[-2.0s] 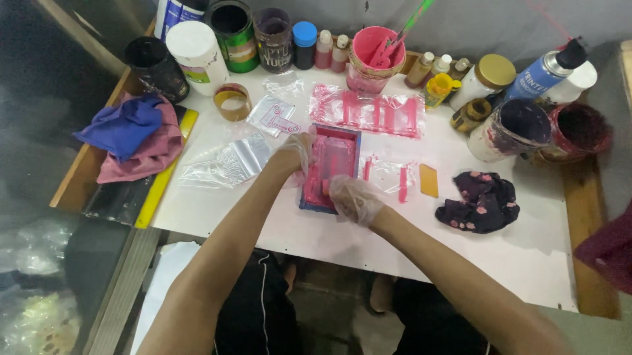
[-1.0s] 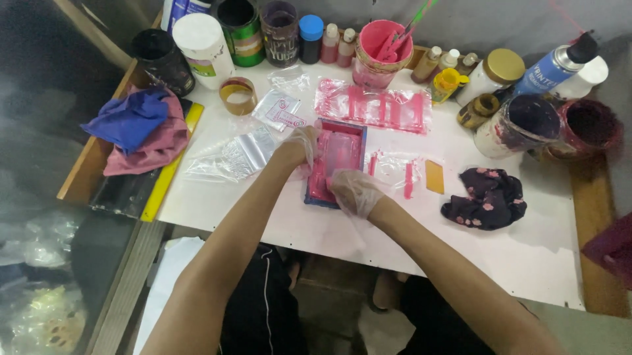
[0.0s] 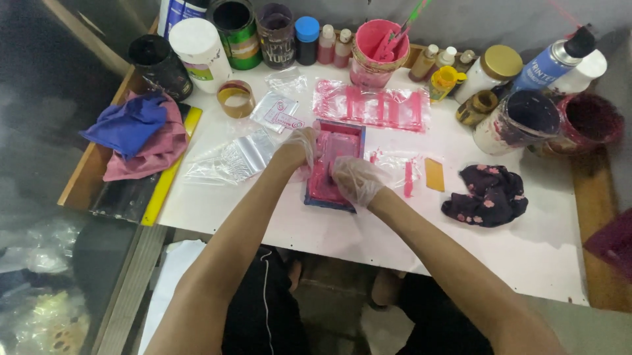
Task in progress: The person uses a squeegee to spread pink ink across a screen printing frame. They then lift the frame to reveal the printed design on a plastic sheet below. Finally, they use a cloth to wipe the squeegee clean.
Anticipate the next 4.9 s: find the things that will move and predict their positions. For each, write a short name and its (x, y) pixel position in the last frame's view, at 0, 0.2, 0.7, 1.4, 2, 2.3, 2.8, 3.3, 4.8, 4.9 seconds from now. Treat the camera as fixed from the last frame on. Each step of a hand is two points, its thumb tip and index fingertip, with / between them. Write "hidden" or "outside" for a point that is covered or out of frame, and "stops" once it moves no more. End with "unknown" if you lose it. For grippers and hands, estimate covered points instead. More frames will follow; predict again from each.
orange squeegee coated in pink ink: (332, 169) (332, 184) (328, 171) (334, 148) (335, 160) (331, 141) (332, 184) (333, 136) (338, 131) (336, 137)
right hand: (333, 181)/(338, 177) (336, 193)/(339, 189) (323, 166)/(331, 168) (332, 163)/(333, 164) (338, 167)/(344, 166) (333, 145)/(339, 144) (335, 198)/(341, 194) (334, 147)/(342, 144) (339, 140)/(345, 138) (334, 146)/(340, 144)

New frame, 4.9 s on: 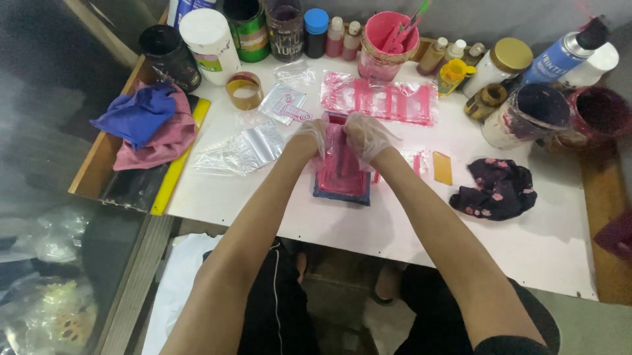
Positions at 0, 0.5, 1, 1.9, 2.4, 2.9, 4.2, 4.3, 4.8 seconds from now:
blue screen printing frame with pink ink: (344, 159) (344, 159) (341, 159) (343, 155) (340, 155) (334, 147) (367, 142) (374, 151) (379, 161)
orange squeegee coated in pink ink: (344, 128) (351, 191) (345, 131) (397, 168) (397, 168) (397, 168) (397, 168) (397, 168) (439, 201)
left hand: (326, 145)/(323, 139) (325, 149)/(323, 141) (328, 144)/(326, 138) (325, 138)/(321, 130) (326, 138)/(315, 142) (311, 134)/(303, 137) (340, 124)/(330, 126) (352, 128)/(343, 131) (362, 138)/(353, 138)
right hand: (341, 139)/(347, 137) (339, 189)/(354, 186) (355, 119)/(354, 120) (417, 131)/(413, 119) (395, 147)/(399, 120) (392, 155)/(393, 128) (403, 104)/(401, 94) (413, 107)/(409, 95) (415, 110)/(408, 103)

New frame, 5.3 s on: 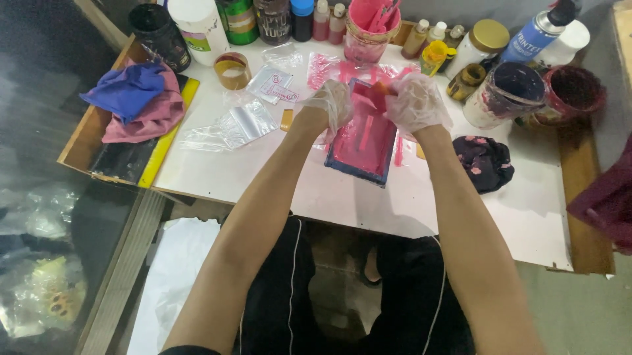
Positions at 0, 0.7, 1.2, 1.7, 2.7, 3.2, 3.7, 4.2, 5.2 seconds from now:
blue screen printing frame with pink ink: (363, 133) (301, 105) (301, 126) (304, 129) (302, 130) (298, 125) (290, 103) (301, 124) (302, 129)
orange squeegee coated in pink ink: (382, 92) (352, 59) (329, 60) (326, 57) (329, 55) (316, 54) (344, 58) (348, 57) (331, 62)
left hand: (341, 111)/(335, 114) (279, 93)/(274, 103) (283, 112)/(276, 113) (285, 113)/(280, 113) (289, 114)/(280, 111) (282, 112)/(273, 107) (266, 102)/(260, 95) (284, 111)/(276, 113) (288, 112)/(279, 113)
right hand: (390, 85)/(385, 81) (368, 80)/(371, 73) (352, 85)/(352, 83) (355, 86)/(355, 84) (359, 88)/(359, 87) (358, 88)/(360, 88) (366, 81)/(367, 74) (368, 84)/(371, 76) (356, 93)/(355, 91)

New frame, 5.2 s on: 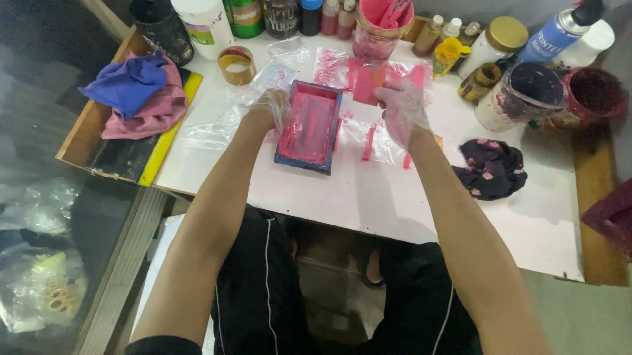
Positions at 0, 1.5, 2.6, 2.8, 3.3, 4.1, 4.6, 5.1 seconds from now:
orange squeegee coated in pink ink: (369, 84) (302, 134) (351, 85) (343, 89) (349, 100) (349, 91) (335, 98) (339, 101)
left hand: (296, 111)/(286, 111) (289, 112)/(282, 114) (280, 125)/(280, 110) (287, 118)/(282, 111) (280, 94)/(272, 99) (296, 103)/(286, 103) (289, 106)/(282, 102) (299, 111)/(288, 107)
right hand: (370, 95)/(369, 93) (301, 132)/(301, 126) (352, 85)/(360, 83) (345, 89)/(348, 88) (348, 100)/(356, 98) (352, 93)/(350, 99) (333, 100)/(330, 98) (331, 115)/(331, 103)

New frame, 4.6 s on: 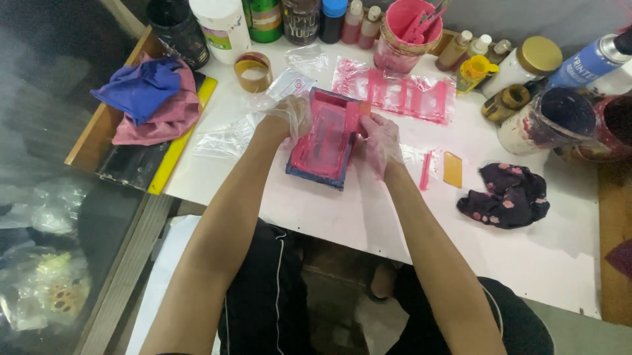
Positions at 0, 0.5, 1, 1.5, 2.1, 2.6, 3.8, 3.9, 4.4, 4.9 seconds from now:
orange squeegee coated in pink ink: (357, 116) (362, 120) (347, 115) (319, 112) (312, 150) (325, 102) (325, 106) (323, 115) (316, 153) (324, 124)
left hand: (307, 119)/(299, 113) (317, 124)/(305, 118) (313, 112)/(300, 113) (306, 118)/(299, 112) (315, 120)/(305, 104) (309, 120)/(301, 95) (310, 114)/(304, 104) stops
right hand: (356, 119)/(352, 116) (352, 133)/(353, 121) (349, 116)/(349, 112) (322, 120)/(327, 119) (321, 166)/(331, 165) (332, 117)/(337, 112) (326, 133)/(334, 127) (323, 137)/(331, 131) (325, 159)/(335, 156) (314, 137)/(324, 137)

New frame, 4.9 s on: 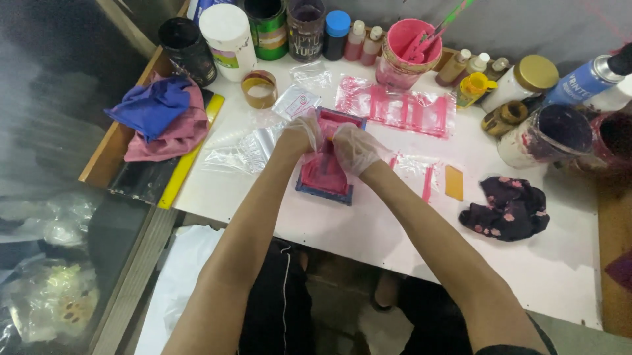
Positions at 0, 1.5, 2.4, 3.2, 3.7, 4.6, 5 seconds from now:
blue screen printing frame with pink ink: (331, 157) (331, 155) (308, 136) (364, 180) (381, 223) (383, 234) (383, 234)
orange squeegee coated in pink ink: (330, 142) (452, 252) stops
clear plastic sheet with narrow pink stripes: (407, 175) (407, 175) (407, 175) (407, 175) (407, 175) (402, 196) (395, 191)
left hand: (319, 128)/(310, 117) (322, 136)/(313, 122) (294, 111)/(288, 122) (354, 161)/(344, 161) (376, 202)/(381, 201) (364, 144)/(363, 136) (352, 146)/(345, 143)
right hand: (318, 149)/(328, 149) (425, 113)/(417, 100) (414, 132)/(403, 146) (510, 117)/(462, 95) (499, 131)/(452, 125) (418, 164)/(414, 159) (418, 168)/(418, 171)

